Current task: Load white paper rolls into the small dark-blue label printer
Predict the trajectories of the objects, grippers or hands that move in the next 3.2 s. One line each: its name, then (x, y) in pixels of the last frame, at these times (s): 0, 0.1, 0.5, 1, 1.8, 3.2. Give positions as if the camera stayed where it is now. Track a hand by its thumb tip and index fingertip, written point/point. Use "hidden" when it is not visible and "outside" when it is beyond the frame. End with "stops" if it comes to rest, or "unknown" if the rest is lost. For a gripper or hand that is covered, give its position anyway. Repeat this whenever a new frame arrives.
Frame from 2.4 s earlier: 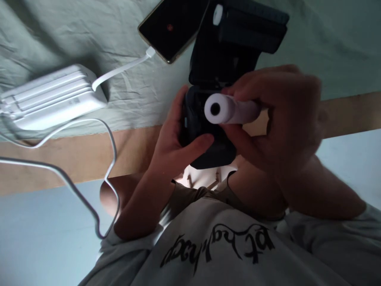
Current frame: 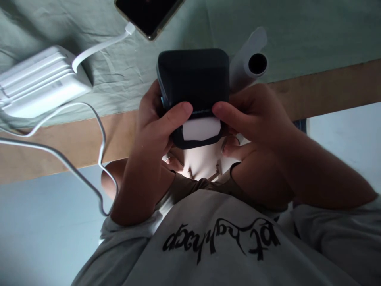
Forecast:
dark-blue label printer: (193, 95) (193, 95) (190, 94) (200, 103) (198, 100) (198, 99)
white paper roll with narrow core: (201, 129) (201, 129) (197, 130) (205, 139) (202, 138) (202, 138)
smartphone: (150, 10) (150, 10) (150, 10) outside outside (179, 9)
left hand: (196, 105)/(182, 92) (195, 106)/(182, 93) (181, 111)/(172, 80) (159, 12)/outside (170, 39)/outside (176, 61)/(180, 10)
right hand: (206, 107)/(228, 130) (206, 108)/(227, 130) (206, 110)/(220, 112) (205, 120)/(212, 86) (204, 118)/(211, 88) (202, 118)/(210, 88)

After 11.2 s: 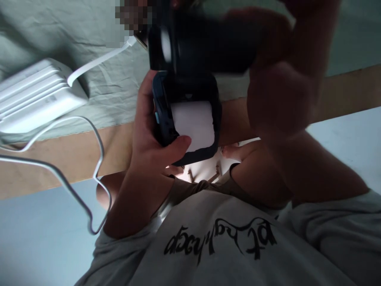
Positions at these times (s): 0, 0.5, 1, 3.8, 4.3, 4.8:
white paper roll with narrow core: hidden (296, 44) (296, 44) (296, 44) (283, 45) (201, 105)
white label roll with wide core: (193, 124) (197, 146) (194, 143) (241, 73) stops
left hand: (191, 143)/(161, 73) (189, 130)/(175, 91) (151, 93)/(157, 59) unknown
right hand: (261, 75)/outside (203, 129)/(189, 80) (205, 134)/(193, 68) (283, 55)/(307, 2) (270, 70)/(280, 13) (201, 118)/(197, 93)

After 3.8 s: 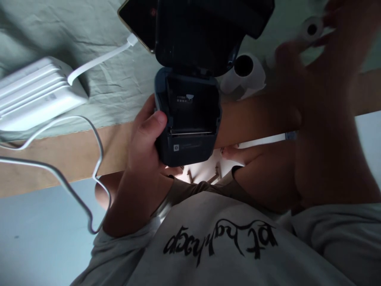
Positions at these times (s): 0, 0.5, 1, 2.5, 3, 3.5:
white paper roll with narrow core: (304, 36) (285, 48) (201, 107) (197, 153) (193, 148) (193, 145)
right hand: (285, 58)/(310, 5) (271, 72)/(282, 16) (201, 119)/(198, 94) (215, 130)/(240, 147) (198, 125)/(223, 140) (201, 132)/(224, 140)

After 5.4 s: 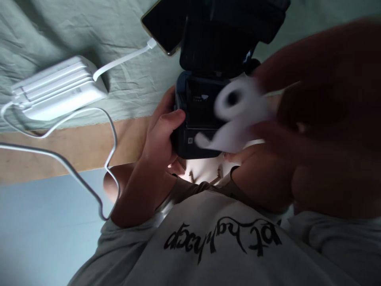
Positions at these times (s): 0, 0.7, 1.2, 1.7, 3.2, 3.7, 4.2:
dark-blue label printer: (201, 107) (205, 110) (202, 109) (202, 114) (201, 116) (201, 115) (203, 113)

